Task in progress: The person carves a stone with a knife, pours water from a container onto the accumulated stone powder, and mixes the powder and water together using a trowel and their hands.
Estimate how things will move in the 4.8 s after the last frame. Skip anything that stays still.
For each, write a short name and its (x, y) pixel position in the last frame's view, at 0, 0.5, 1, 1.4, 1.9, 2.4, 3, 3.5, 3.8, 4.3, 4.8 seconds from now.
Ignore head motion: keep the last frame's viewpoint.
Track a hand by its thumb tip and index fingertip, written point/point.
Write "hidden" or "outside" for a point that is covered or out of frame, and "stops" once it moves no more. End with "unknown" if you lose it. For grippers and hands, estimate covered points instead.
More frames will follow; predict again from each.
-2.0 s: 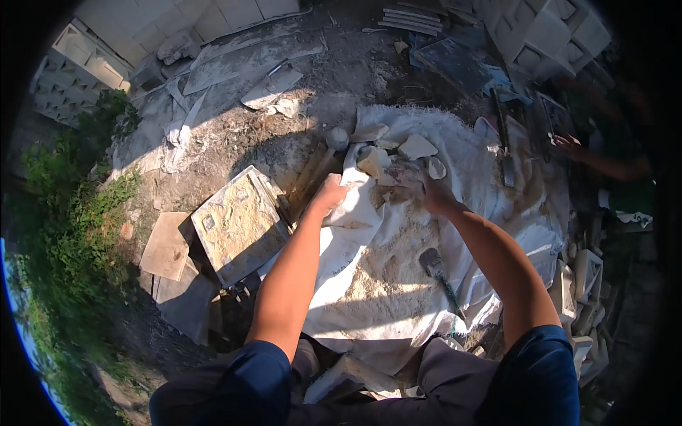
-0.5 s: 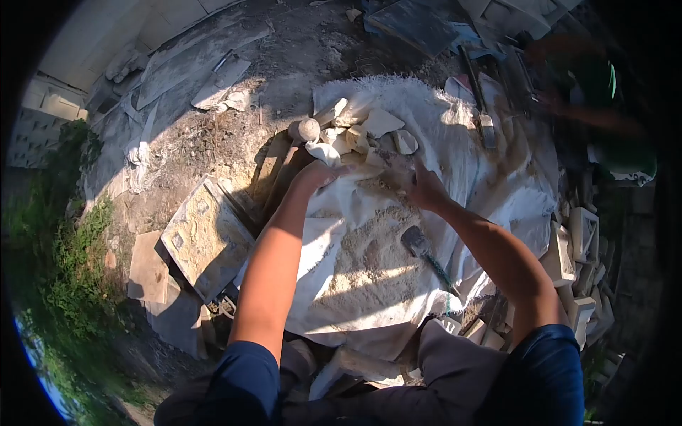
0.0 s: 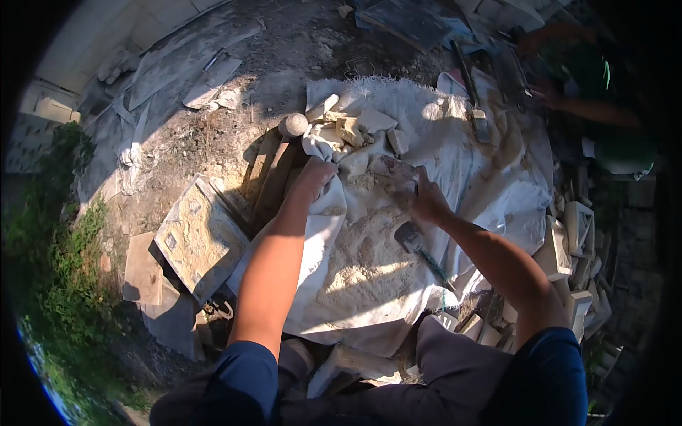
white woven sack: (362, 236) (371, 237) (372, 235) (384, 233) (387, 229) (378, 237) (371, 237) (360, 241) (362, 258) stops
trowel with wooden handle: (403, 181) (416, 195) (455, 169) (479, 173) (486, 181) (486, 185) (486, 180) (455, 179) (422, 219) (423, 227) (423, 229)
left hand: (339, 167)/(336, 167) (344, 171)/(334, 178) (347, 170)/(342, 173) (351, 171)/(338, 180) (334, 164)/(331, 173) (332, 169)/(334, 171) (327, 168)/(327, 171) (300, 169)/(285, 155) (319, 209)/(315, 202) (390, 263)/(392, 256) (369, 268)/(368, 264)
right hand: (409, 192)/(420, 172) (420, 214)/(430, 187) (444, 168)/(447, 170) (463, 171)/(466, 178) (474, 171)/(473, 176) (476, 178)/(477, 185) (474, 177)/(475, 181) (461, 199)/(464, 193) (435, 238)/(437, 229) (436, 240)/(436, 232) (422, 270)/(430, 255)

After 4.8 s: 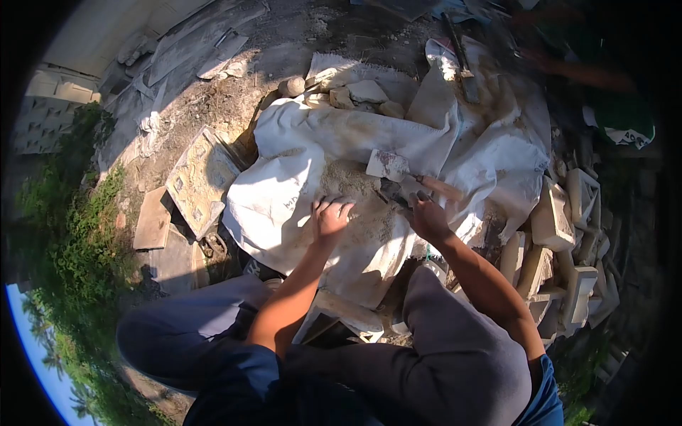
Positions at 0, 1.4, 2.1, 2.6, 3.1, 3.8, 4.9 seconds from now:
broad knife with green handle: (403, 201) (381, 200) (389, 198) (364, 211) (354, 219) (342, 222) (344, 230)
left hand: (350, 205)/(349, 202) (255, 141)/(248, 144) (237, 141)/(236, 143) (344, 217)/(342, 211) (326, 228)/(325, 222) (316, 232)/(308, 219) (316, 231)/(309, 218)
right hand: (404, 212)/(412, 197) (387, 212)/(396, 216) (396, 212)/(402, 213) (372, 224)/(377, 226) (365, 229)/(369, 231) (352, 234)/(355, 228) (348, 236)/(353, 234)

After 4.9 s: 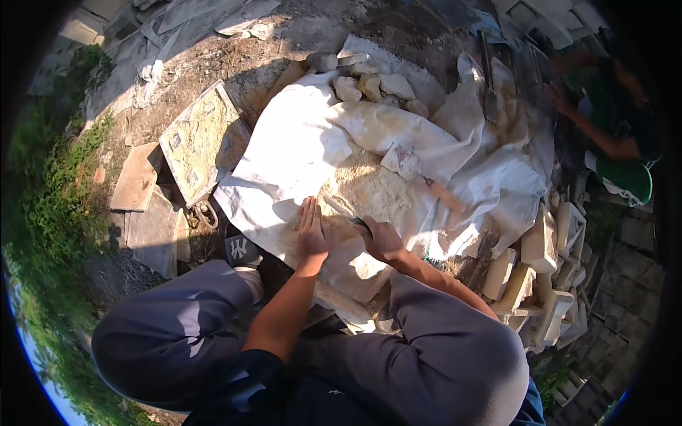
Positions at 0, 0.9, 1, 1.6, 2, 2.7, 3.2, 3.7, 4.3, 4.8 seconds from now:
broad knife with green handle: (354, 219) (346, 216) (349, 218) (354, 208) (354, 210) (354, 210) (377, 190) (363, 193) (351, 207) (360, 216)
right hand: (358, 227)/(361, 225) (359, 230)/(362, 224) (358, 231)/(360, 225) (359, 219)/(364, 221) (359, 220)/(364, 223) (364, 219)/(373, 225) (382, 202)/(388, 207) (364, 204)/(373, 208) (360, 219)/(367, 221) (366, 230)/(372, 229)

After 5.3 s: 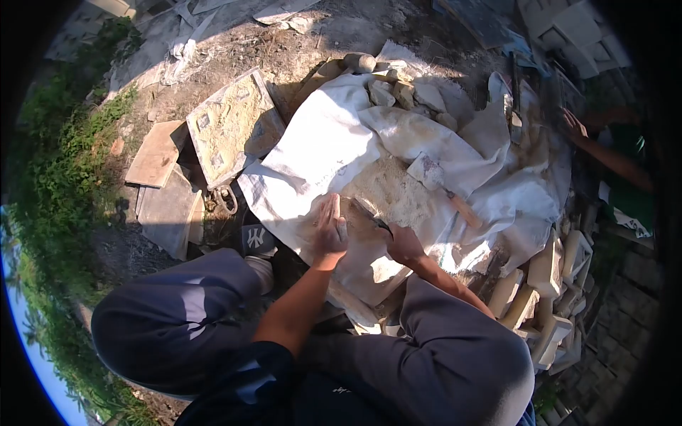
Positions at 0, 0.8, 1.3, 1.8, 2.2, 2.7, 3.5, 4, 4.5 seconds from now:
broad knife with green handle: (373, 217) (358, 228) (361, 238) (369, 224) (392, 206) (393, 214) (435, 231) stops
right hand: (383, 232)/(389, 231) (370, 244)/(379, 239) (373, 251)/(380, 247) (378, 239)/(385, 236) (393, 223)/(399, 226) (402, 229)/(410, 232) (441, 245)/(449, 249) stops

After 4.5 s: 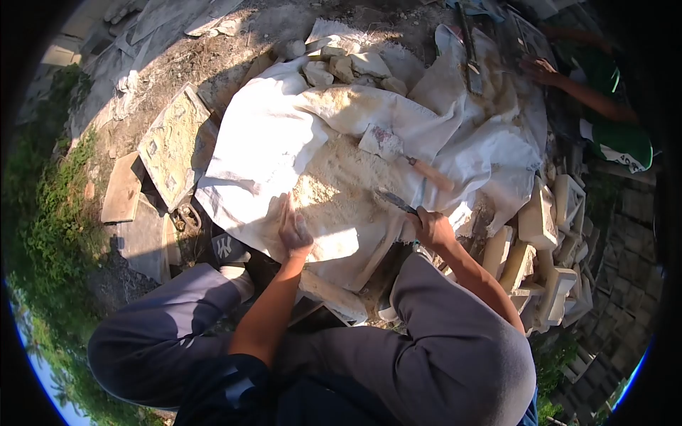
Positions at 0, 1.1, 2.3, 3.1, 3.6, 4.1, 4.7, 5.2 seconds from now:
broad knife with green handle: (402, 206) (403, 186) (399, 211) (379, 181) (351, 197) (409, 200) (410, 208) (410, 208)
left hand: (299, 214)/(292, 195) (307, 217)/(293, 196) (328, 234)/(310, 198) (320, 228)/(299, 199) (317, 225)/(297, 197) (317, 226)/(301, 201) (320, 194)/(325, 175) (323, 116)/(335, 72)
right hand: (412, 218)/(421, 218) (422, 206)/(437, 200) (394, 228)/(395, 233) (377, 200)/(377, 214) (354, 214)/(362, 224) (411, 225)/(417, 225) (434, 177)/(445, 163) (420, 181)/(425, 171)

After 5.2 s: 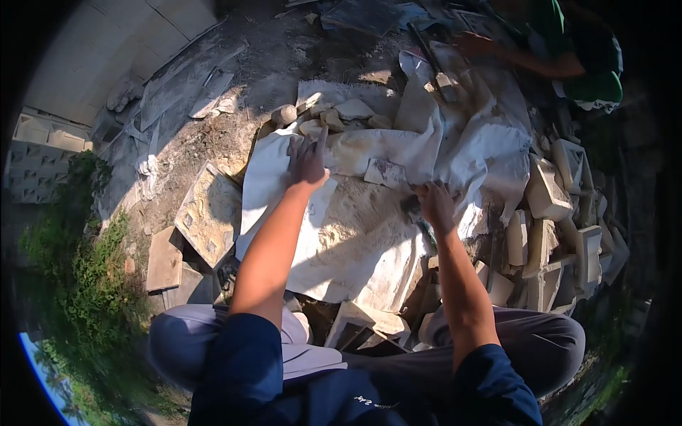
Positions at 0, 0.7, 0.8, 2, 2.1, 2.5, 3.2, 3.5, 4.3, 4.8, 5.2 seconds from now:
trowel with wooden handle: (405, 183) (397, 213) (399, 213) (380, 219) (380, 216) (397, 218) (408, 185) (410, 201) stops
translucent plastic jug: hidden hidden hidden hidden hidden (291, 26) (291, 26) (291, 26) (287, 22) (275, 7) (282, 11)
left hand: (326, 165)/(325, 127) (326, 163)/(323, 153) (325, 169)/(323, 160) (346, 221)/(349, 216) (341, 221)/(343, 214) (327, 223)/(324, 214) (316, 189)/(302, 169) (296, 176)/(285, 157) (295, 171)/(286, 160) (295, 173)/(287, 159) (296, 179)/(289, 162)
right hand: (423, 197)/(425, 187) (396, 237)/(399, 223) (392, 238)/(397, 229) (376, 247)/(382, 237) (378, 248)/(382, 234) (392, 249)/(396, 231) (410, 186)/(412, 171) (356, 97)/(353, 87) (294, 26)/(294, 25) (283, 8)/(285, 4) (293, 25)/(292, 18)

